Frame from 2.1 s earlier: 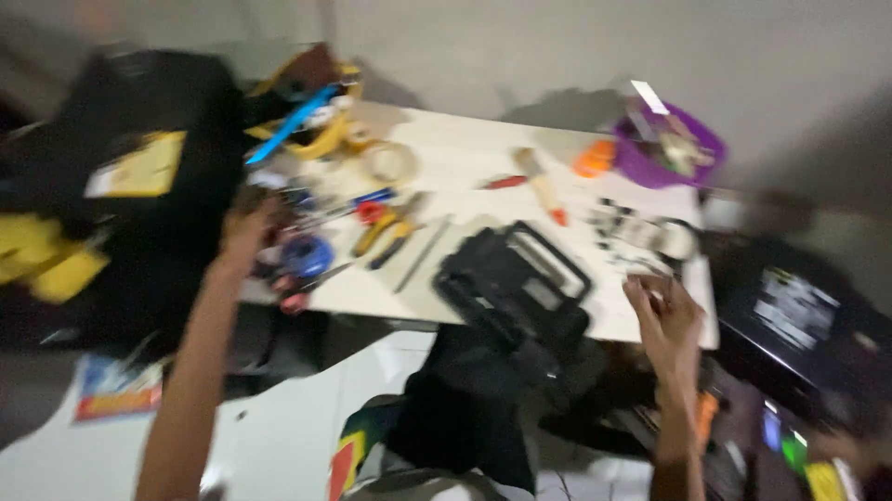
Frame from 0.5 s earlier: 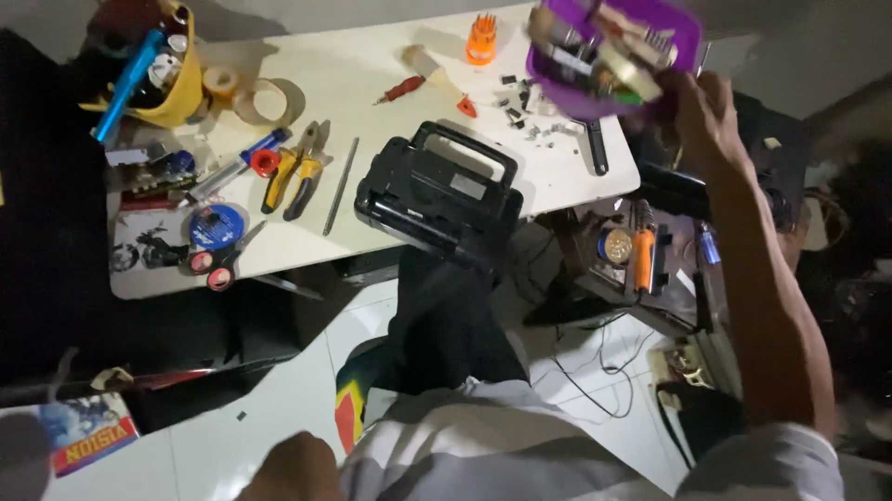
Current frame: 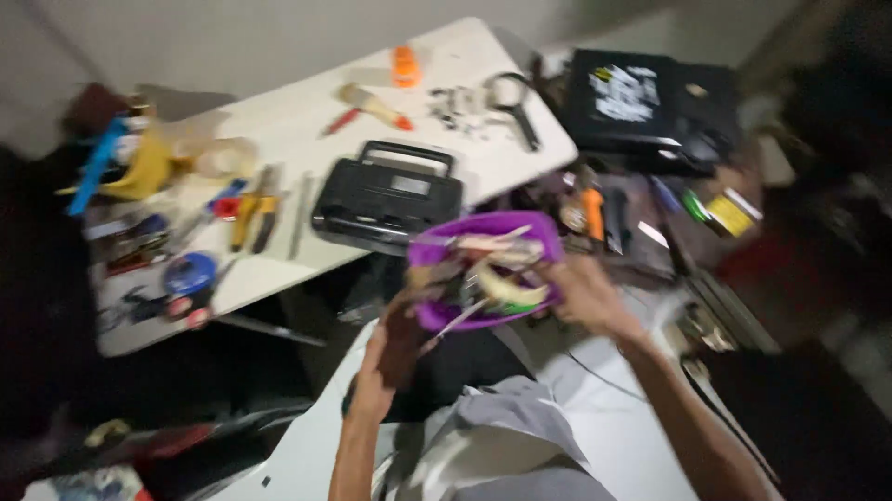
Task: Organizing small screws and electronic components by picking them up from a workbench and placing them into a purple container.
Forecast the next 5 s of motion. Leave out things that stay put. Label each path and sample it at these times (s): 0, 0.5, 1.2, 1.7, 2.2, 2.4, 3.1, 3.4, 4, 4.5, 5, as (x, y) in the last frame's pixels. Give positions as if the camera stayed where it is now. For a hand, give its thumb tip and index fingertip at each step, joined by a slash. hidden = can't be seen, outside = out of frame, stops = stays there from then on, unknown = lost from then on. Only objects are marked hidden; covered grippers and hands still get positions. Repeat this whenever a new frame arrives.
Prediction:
purple plastic container: (485, 270) (437, 345) (436, 357) (430, 367) (432, 362) (433, 363) (436, 367) (436, 368) (435, 370) (436, 365) (438, 376)
bunch of tools with tape roll and hex keys: (488, 273) (448, 346) (454, 365) (451, 365) (454, 363) (454, 361) (446, 363) (448, 365) (453, 366) (449, 363) (441, 356)
left hand: (381, 324)/(405, 298) (372, 347)/(400, 345) (459, 411)/(455, 361) (439, 407)/(442, 371) (436, 401)/(439, 361) (433, 402)/(440, 359) (430, 390)/(438, 366) (433, 391)/(440, 363) (442, 393)/(445, 364) (437, 390)/(427, 361) (440, 384)/(437, 356)
right hand: (550, 269)/(543, 276) (496, 338)/(497, 352) (483, 353)/(498, 378) (469, 359)/(491, 386) (479, 346)/(499, 380) (479, 348)/(500, 382) (481, 342)/(492, 375) (480, 343)/(491, 379) (483, 352)/(497, 384) (484, 343)/(495, 375) (482, 363)/(504, 391)

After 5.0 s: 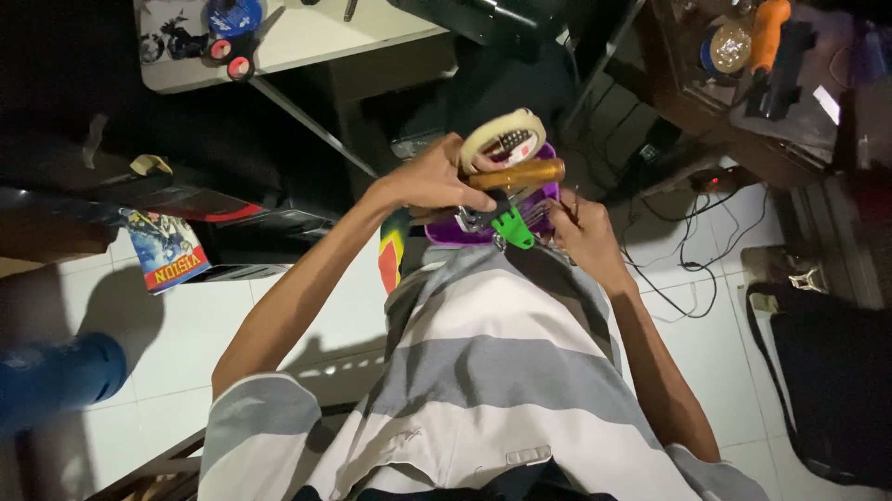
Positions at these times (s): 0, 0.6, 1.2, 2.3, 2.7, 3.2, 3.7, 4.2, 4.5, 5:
bunch of tools with tape roll and hex keys: (502, 174) (467, 103) (413, 83) (445, 106) (450, 107) (441, 106) stops
left hand: (492, 208)/(496, 179) (473, 137)/(481, 113) (427, 111)/(430, 85) (456, 126)/(464, 101) (466, 131)/(469, 107) (455, 128)/(463, 104) (455, 127)/(461, 102) (449, 128)/(456, 105) stops
right hand: (546, 202)/(562, 237) (549, 217)/(569, 247) (544, 216)/(558, 239) (505, 207)/(507, 191) (481, 226)/(477, 191) (491, 189)/(487, 168) (490, 191)/(466, 187) (470, 212)/(464, 190) (485, 192)/(454, 190) (480, 211)/(489, 208)

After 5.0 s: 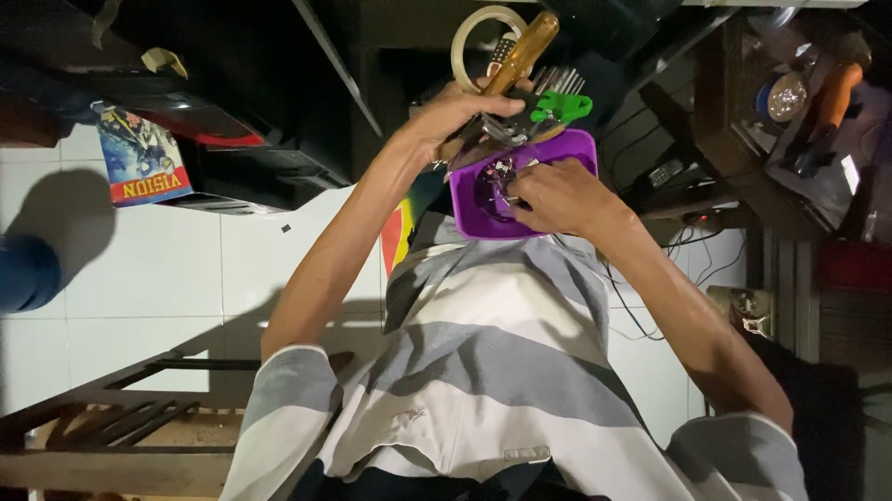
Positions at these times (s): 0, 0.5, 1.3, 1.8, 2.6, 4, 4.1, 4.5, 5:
purple plastic container: (523, 185) (523, 185) (523, 185) (539, 195) (521, 196) (515, 198) (515, 200) (523, 201) (526, 201)
bunch of tools with tape roll and hex keys: (511, 81) (488, 79) (383, 139) (404, 140) (408, 128) (464, 97) stops
left hand: (520, 109)/(531, 87) (493, 94)/(509, 79) (413, 151)/(403, 137) (436, 150)/(412, 141) (444, 135)/(420, 128) (488, 125)/(473, 119) (488, 130)/(473, 121) (480, 132)/(469, 120) (487, 130)/(473, 121)
right hand: (519, 203)/(527, 201) (508, 192)/(498, 165) (498, 182)/(505, 168) (521, 199)/(527, 188) (539, 160)/(563, 159) (543, 164)/(549, 147) (536, 188)/(532, 172) (518, 226)/(498, 206) (519, 223)/(507, 198)

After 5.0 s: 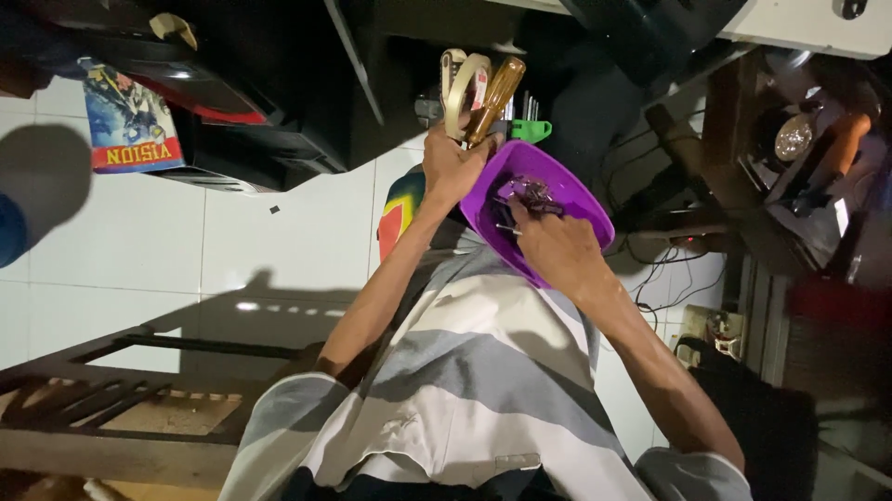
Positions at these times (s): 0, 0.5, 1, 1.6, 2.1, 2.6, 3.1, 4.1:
bunch of tools with tape roll and hex keys: (482, 103) (495, 96) (489, 96) (492, 99) (495, 99) (496, 99) (422, 91) (401, 149)
left hand: (502, 136)/(488, 124) (509, 129)/(491, 110) (501, 129)/(484, 114) (504, 130)/(485, 112) (505, 132)/(484, 112) (506, 133)/(486, 114) (452, 108)/(434, 84) (414, 162)/(415, 171)
right hand: (523, 233)/(512, 205) (517, 233)/(503, 200) (508, 228)/(521, 205) (512, 242)/(534, 211) (518, 251)/(531, 216) (577, 197)/(598, 183) (576, 191)/(589, 192) (566, 185)/(580, 186)

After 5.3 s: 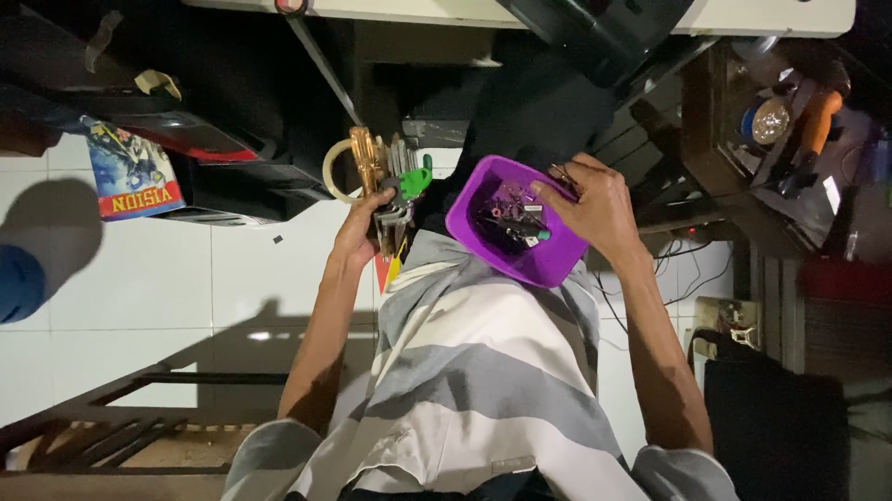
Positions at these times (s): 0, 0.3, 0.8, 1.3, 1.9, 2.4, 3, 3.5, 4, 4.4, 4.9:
purple plastic container: (517, 221) (516, 222) (498, 213) (504, 213) (499, 214) (506, 213) (515, 210) (515, 211) (518, 213) (508, 214) (509, 215)
bunch of tools with tape roll and hex keys: (379, 177) (388, 155) (428, 97) (444, 92) (458, 93) (465, 96) (468, 95) (474, 96) (478, 97) stops
small thin screwdriver: (563, 177) (562, 180) (524, 161) (538, 166) hidden hidden hidden hidden hidden (540, 178) (544, 175)
left hand: (397, 189)/(392, 185) (408, 166)/(397, 157) (455, 113)/(429, 97) (467, 115)/(450, 98) (472, 126)/(461, 109) (482, 127)/(469, 107) (484, 128)/(462, 102) (487, 130)/(477, 107) (491, 131)/(475, 109) stops
right hand: (540, 189)/(554, 186) (534, 186)/(554, 194) (503, 175)/(520, 167) (514, 174)/(538, 174) (509, 165)/(522, 150) (502, 198)/(480, 201) (496, 208)/(490, 203) (480, 202)/(493, 202) (492, 200)/(497, 201) (506, 192)/(501, 192) (515, 194)/(510, 186)

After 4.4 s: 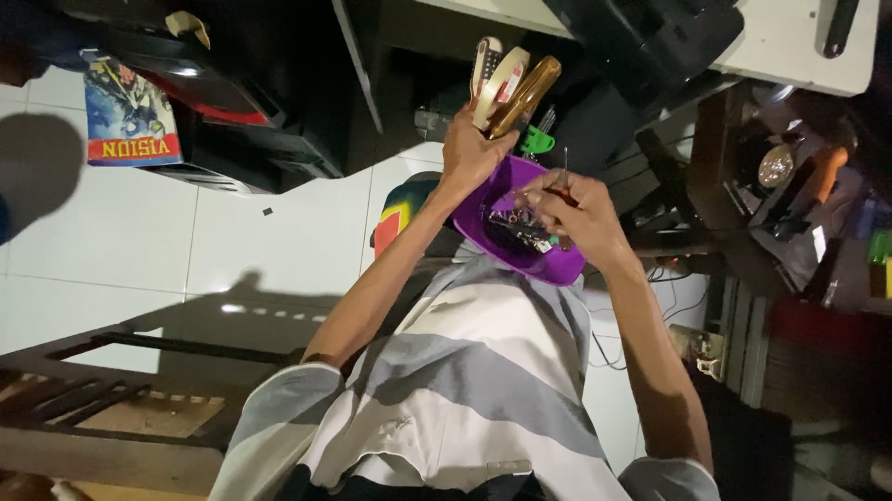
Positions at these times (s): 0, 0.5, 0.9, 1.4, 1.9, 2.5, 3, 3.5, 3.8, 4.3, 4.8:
right hand: (530, 196)/(524, 195) (537, 199)/(533, 191) (532, 205)/(526, 191) (530, 214)/(528, 205) (539, 207)/(535, 205) (543, 199)/(538, 199) (519, 210)/(522, 211) (546, 218)/(534, 207) (561, 218)/(566, 233) (553, 218)/(551, 224) (536, 241)/(544, 222)

